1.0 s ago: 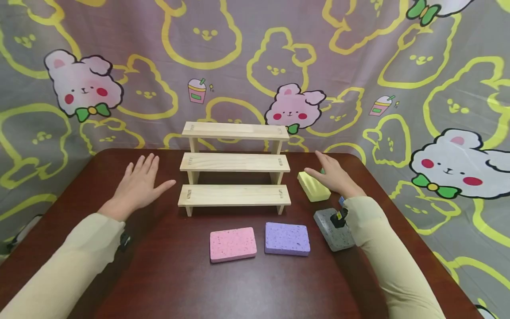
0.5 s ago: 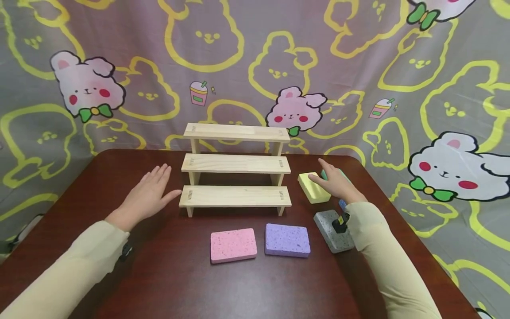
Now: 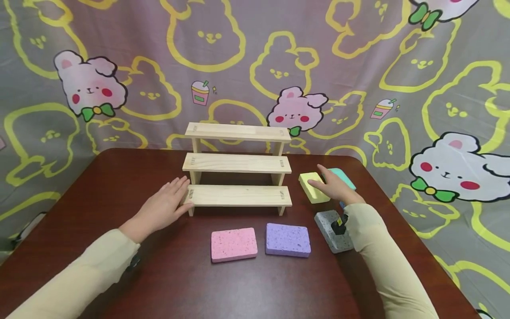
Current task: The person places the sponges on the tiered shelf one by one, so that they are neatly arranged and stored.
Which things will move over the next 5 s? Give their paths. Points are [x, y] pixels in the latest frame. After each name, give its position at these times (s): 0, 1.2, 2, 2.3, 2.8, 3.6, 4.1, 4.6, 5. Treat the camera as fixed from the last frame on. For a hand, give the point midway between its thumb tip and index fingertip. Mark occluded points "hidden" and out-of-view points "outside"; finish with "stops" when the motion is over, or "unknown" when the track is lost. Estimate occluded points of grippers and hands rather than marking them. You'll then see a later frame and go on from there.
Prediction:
yellow sponge: [314, 187] [313, 187] [312, 187] [312, 186] [313, 179] [319, 147] [311, 128] [287, 119] [268, 117]
right hand: [314, 172] [314, 192] [313, 193] [316, 192] [319, 182] [327, 151] [319, 134] [295, 124] [276, 123]

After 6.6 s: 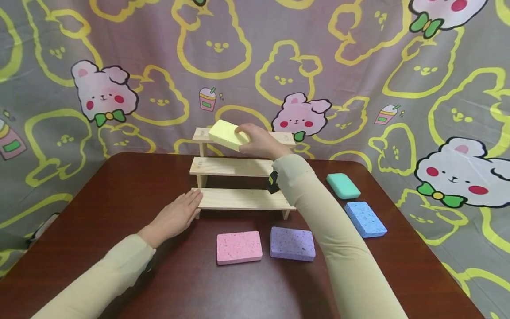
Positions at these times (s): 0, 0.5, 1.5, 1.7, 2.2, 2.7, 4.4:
right hand: [237, 140] [236, 140] [235, 135] [234, 135] [234, 134] [234, 135] [258, 131]

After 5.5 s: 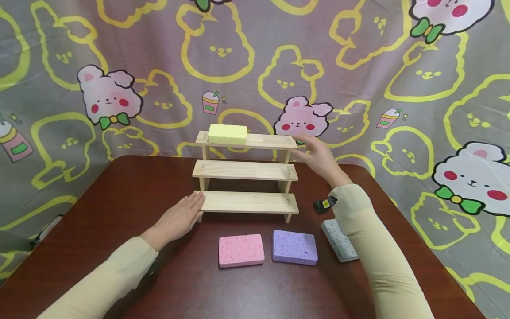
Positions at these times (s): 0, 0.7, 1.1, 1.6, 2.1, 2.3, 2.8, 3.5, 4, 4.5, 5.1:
teal green sponge: [345, 189] [345, 189] [345, 189] [345, 189] [345, 189] [345, 189] [344, 189] [343, 190] [342, 190] [341, 189] [338, 175]
right hand: [292, 145] [318, 147] [332, 151] [342, 161] [343, 171] [342, 176] [342, 185] [341, 191] [342, 194] [344, 192] [342, 177]

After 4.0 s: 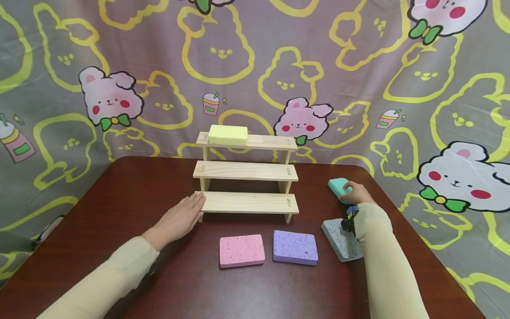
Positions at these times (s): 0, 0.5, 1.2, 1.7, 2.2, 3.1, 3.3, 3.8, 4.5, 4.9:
teal green sponge: [343, 190] [341, 189] [339, 175] [333, 164] [328, 155] [309, 142] [303, 140] [291, 139] [280, 142] [273, 141]
right hand: [343, 194] [344, 193] [342, 177] [337, 167] [332, 159] [314, 147] [309, 145] [296, 143] [284, 145] [278, 145]

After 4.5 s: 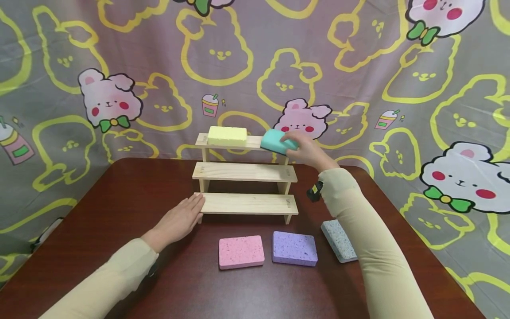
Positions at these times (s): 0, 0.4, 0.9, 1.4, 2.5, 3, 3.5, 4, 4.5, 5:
teal green sponge: [279, 143] [272, 142] [270, 141] stops
right hand: [284, 146] [277, 146] [275, 144] [275, 141] [274, 140] [279, 139] [292, 144] [312, 154] [330, 166] [344, 180]

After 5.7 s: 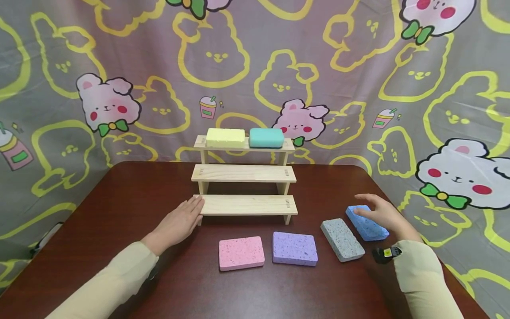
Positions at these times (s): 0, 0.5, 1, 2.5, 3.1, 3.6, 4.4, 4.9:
blue speckled sponge: [367, 222] [367, 223] [367, 223] [359, 206] [349, 193] [339, 185] [315, 175] [297, 169]
right hand: [356, 204] [361, 219] [363, 226] [363, 211] [353, 198] [343, 191] [322, 182] [304, 176]

